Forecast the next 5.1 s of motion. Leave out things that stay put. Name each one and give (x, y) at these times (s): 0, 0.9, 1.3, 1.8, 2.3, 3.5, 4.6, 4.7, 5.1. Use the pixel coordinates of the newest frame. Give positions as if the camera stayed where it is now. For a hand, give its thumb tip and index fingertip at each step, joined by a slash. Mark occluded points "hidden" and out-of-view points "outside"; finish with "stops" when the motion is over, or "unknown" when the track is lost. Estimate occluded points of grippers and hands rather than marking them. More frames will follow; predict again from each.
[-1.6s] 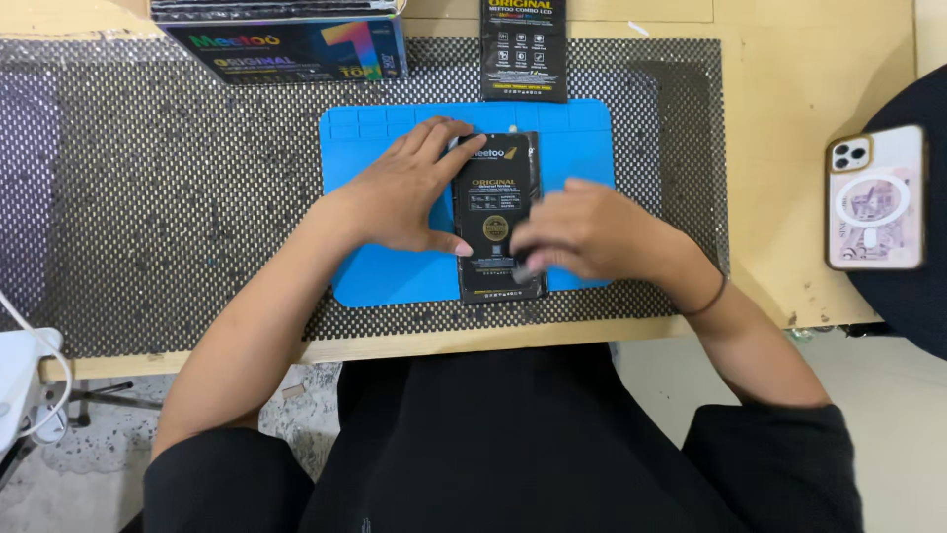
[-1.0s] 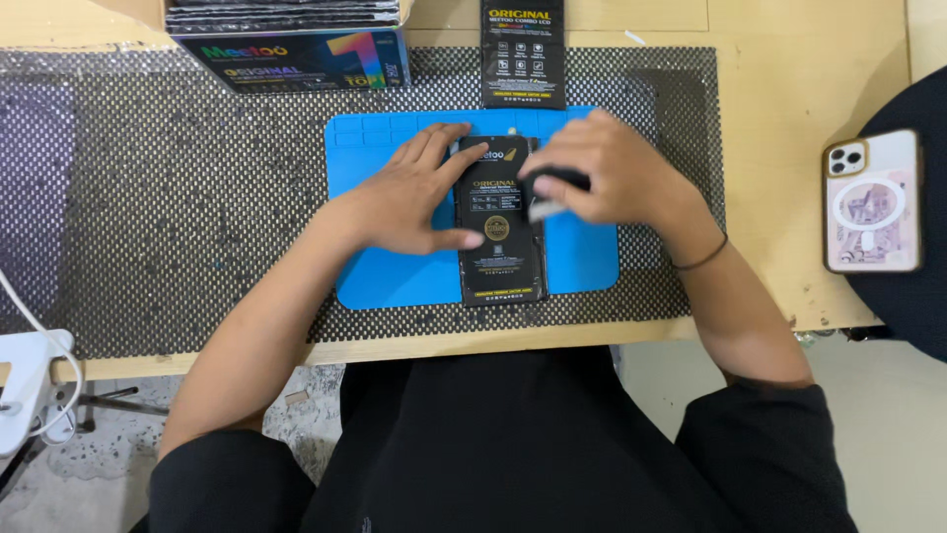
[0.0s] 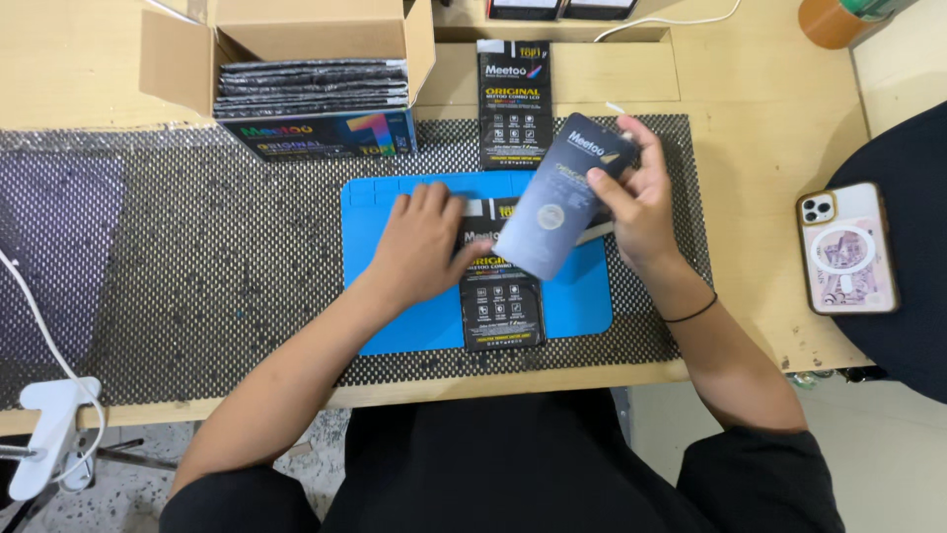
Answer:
phone LCD screen with printed film: (564, 195) (617, 138) (603, 162) hidden hidden hidden hidden hidden hidden
black Meetoo pouch: (500, 275) (457, 247) (464, 232) (457, 225) (457, 204) (332, 52) (507, 270) (492, 263) (469, 242)
black Meetoo pouch: (515, 104) (515, 104) (515, 104) (515, 104) (515, 104) (507, 106) (510, 273) (490, 265) (469, 242)
left hand: (486, 249)/(459, 207) (488, 269)/(495, 195) (511, 288)/(485, 159) (495, 246)/(479, 161) (424, 198)/(430, 197) (317, 75)/(306, 57) (545, 322)/(486, 146) (537, 299)/(505, 171) (506, 290)/(487, 165)
right hand: (598, 169)/(625, 118) (667, 142)/(711, 118) (642, 165)/(699, 131) (520, 244)/(523, 194) (551, 226)/(544, 183) (530, 132)/(549, 111) (503, 245)/(513, 208) (497, 268)/(506, 215) (537, 284)/(531, 210)

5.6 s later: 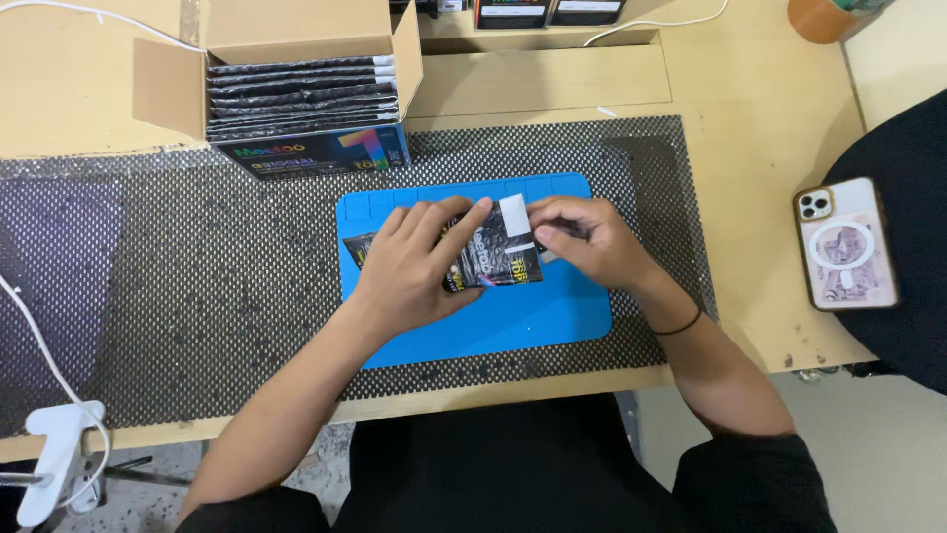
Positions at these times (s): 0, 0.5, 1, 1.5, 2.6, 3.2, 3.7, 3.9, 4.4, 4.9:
black Meetoo pouch: (451, 249) (440, 233) (405, 230) stops
black Meetoo pouch: (451, 249) (440, 233) (405, 230) stops
phone LCD screen with flex cable: (536, 237) (559, 181) (558, 243) (468, 185) (506, 155) (503, 158) (497, 164) (493, 165) (508, 154) (546, 120)
left hand: (475, 281)/(489, 203) (472, 260)/(474, 182) (524, 292)/(541, 246) (444, 218)/(457, 200) (492, 271)/(500, 284) (484, 270)/(503, 290) (500, 273)/(500, 260) (508, 270)/(503, 250) (482, 260)/(509, 278) (518, 294)/(496, 230)
right hand: (530, 229)/(520, 232) (587, 165)/(580, 188) (584, 176)/(571, 184) (504, 271)/(492, 256) (530, 243)/(516, 225) (529, 246)/(516, 223) (520, 254)/(508, 229) (516, 254)/(504, 226) (534, 239)/(517, 213) (570, 206)/(557, 177)

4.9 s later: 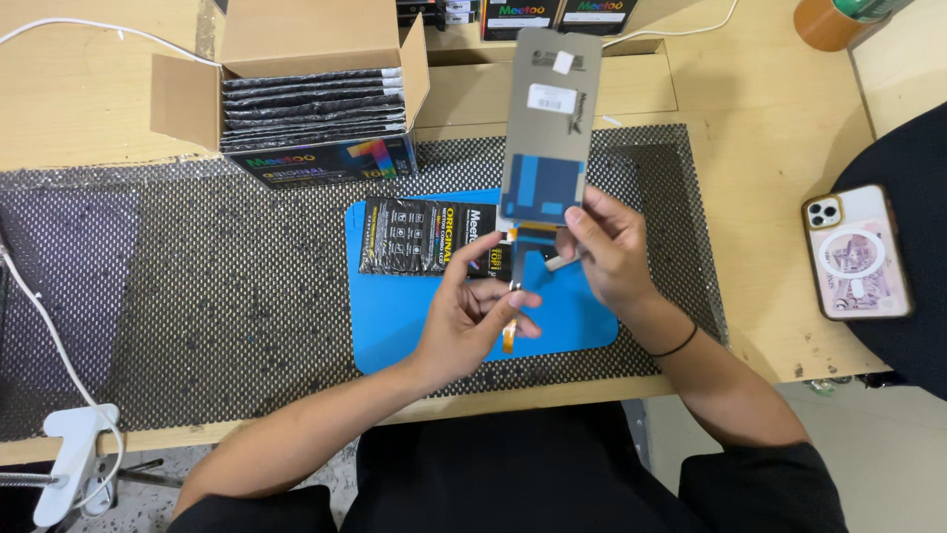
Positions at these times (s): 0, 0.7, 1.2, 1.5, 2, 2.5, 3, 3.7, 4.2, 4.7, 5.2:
phone LCD screen with flex cable: (549, 129) (546, 131) (521, 149) (512, 155) (485, 197) (485, 263) (480, 252) (500, 185) (541, 238) (460, 166) (450, 161)
clear printed protective film: hidden hidden hidden hidden hidden hidden hidden (500, 185) (541, 238) (480, 273) (556, 271)
left hand: (522, 300)/(500, 237) (535, 336)/(538, 328) (533, 358)/(528, 343) (530, 361)/(524, 346) (486, 275)/(511, 267) (496, 289)/(498, 284) (486, 278)/(484, 272) (440, 222)/(436, 218) (530, 295)/(523, 265) (484, 261)/(469, 235) (481, 269)/(427, 200)
right hand: (573, 213)/(561, 184) (569, 196)/(558, 168) (553, 219)/(539, 191) (544, 220)/(529, 195) (534, 263)/(510, 245) (532, 269)/(501, 292) (536, 259)/(506, 269) (583, 188)/(575, 189) (609, 185)/(612, 176) (532, 323)/(529, 319) (680, 258)/(672, 249)

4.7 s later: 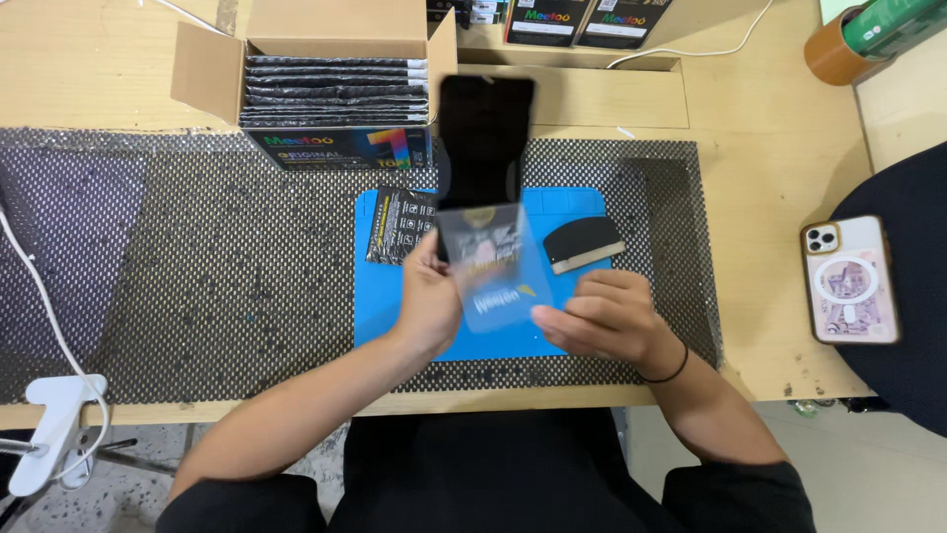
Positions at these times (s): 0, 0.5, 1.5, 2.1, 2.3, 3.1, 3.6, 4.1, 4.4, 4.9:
phone LCD screen with flex cable: (482, 160) (476, 153) (508, 177) (506, 170) (510, 163) (534, 194) (540, 205) (535, 194) stops
clear printed protective film: (494, 266) (568, 271) (561, 280) (554, 275) (558, 263) (534, 240) (524, 270) (530, 268) (526, 264) (508, 262)
left hand: (497, 256)/(484, 229) (496, 262)/(449, 190) (503, 281)/(478, 220) (502, 277)/(473, 214) (504, 263)/(474, 200) (453, 246)/(463, 168) (447, 232)/(446, 161) (446, 238)/(443, 168) (442, 233)/(442, 164) (438, 219)/(436, 154)
right hand: (542, 320)/(539, 316) (693, 267)/(684, 258) (659, 238)/(649, 237) (649, 237)/(640, 237) (664, 228)/(655, 229) (655, 242)/(653, 243) (642, 290)/(641, 284) (651, 275)/(647, 274) (648, 279)/(644, 275) (617, 291)/(611, 289)

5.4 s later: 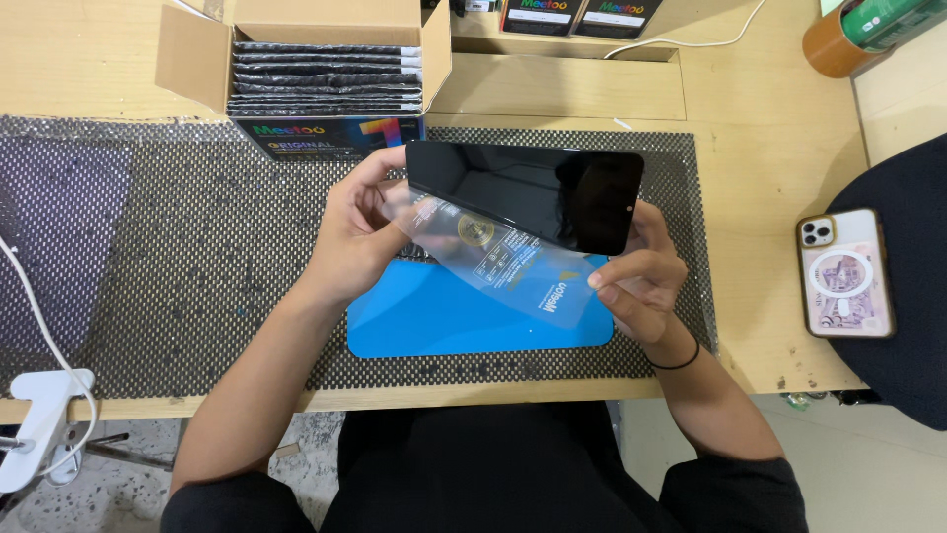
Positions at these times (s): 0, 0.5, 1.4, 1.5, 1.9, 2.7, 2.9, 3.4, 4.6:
phone LCD screen with flex cable: (525, 191) (525, 193) (522, 263) (521, 259) (522, 250) (515, 189) (516, 183) (509, 178) (519, 196)
clear printed protective film: (500, 252) (520, 258) (535, 238) (533, 231) (538, 230) (544, 205) (538, 196) (509, 178) (519, 196)
left hand: (435, 211)/(435, 154) (446, 245)/(449, 167) (463, 242)/(480, 253) (463, 230)/(480, 249) (461, 221)/(478, 246) (456, 204)/(474, 209) (450, 203)/(470, 207) (433, 202)/(463, 201) (470, 232)/(489, 216)
right hand: (606, 291)/(600, 287) (625, 273)/(619, 271) (614, 202)/(617, 216) (618, 197)/(623, 214) (638, 201)/(635, 215) (644, 201)/(636, 211) (633, 190)/(624, 201) (637, 176)/(626, 182) (581, 193)/(581, 151)

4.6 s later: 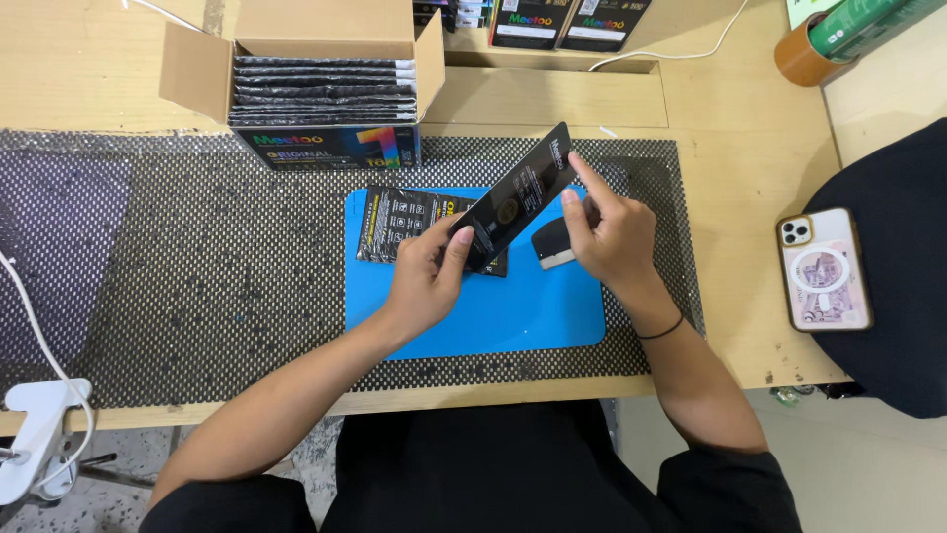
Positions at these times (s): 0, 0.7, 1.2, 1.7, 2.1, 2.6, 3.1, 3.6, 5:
black Meetoo pouch: (425, 227) (425, 227) (448, 234) (463, 242) (456, 298) (475, 302) (472, 295) stops
black Meetoo pouch: (425, 227) (425, 227) (448, 234) (463, 242) (456, 298) (475, 302) (472, 295) stops
phone LCD screen with flex cable: (512, 200) (536, 195) (570, 175) (589, 167) (543, 213) (478, 291) (467, 298) stops
black squeegee with pale edge: (556, 244) (556, 244) (556, 244) (556, 244) (556, 244) (556, 244) (564, 239) (547, 219) (476, 223)
clear printed protective film: (512, 200) (536, 195) (570, 175) (589, 167) (543, 213) (478, 291) (467, 298) stops
left hand: (466, 234)/(484, 220) (462, 222)/(487, 216) (470, 280)/(462, 191) (495, 282)/(468, 197) (460, 254)/(444, 223) (469, 256)/(454, 221) (470, 279)/(442, 220) (505, 401)/(506, 334) (497, 398)/(503, 339)
right hand: (571, 196)/(570, 157) (575, 202)/(572, 163) (610, 186)/(651, 147) (629, 183)/(679, 151) (577, 200)/(605, 150) (498, 263)/(500, 202) (572, 267)/(572, 231) (563, 237)/(567, 222) (495, 230)/(502, 228)

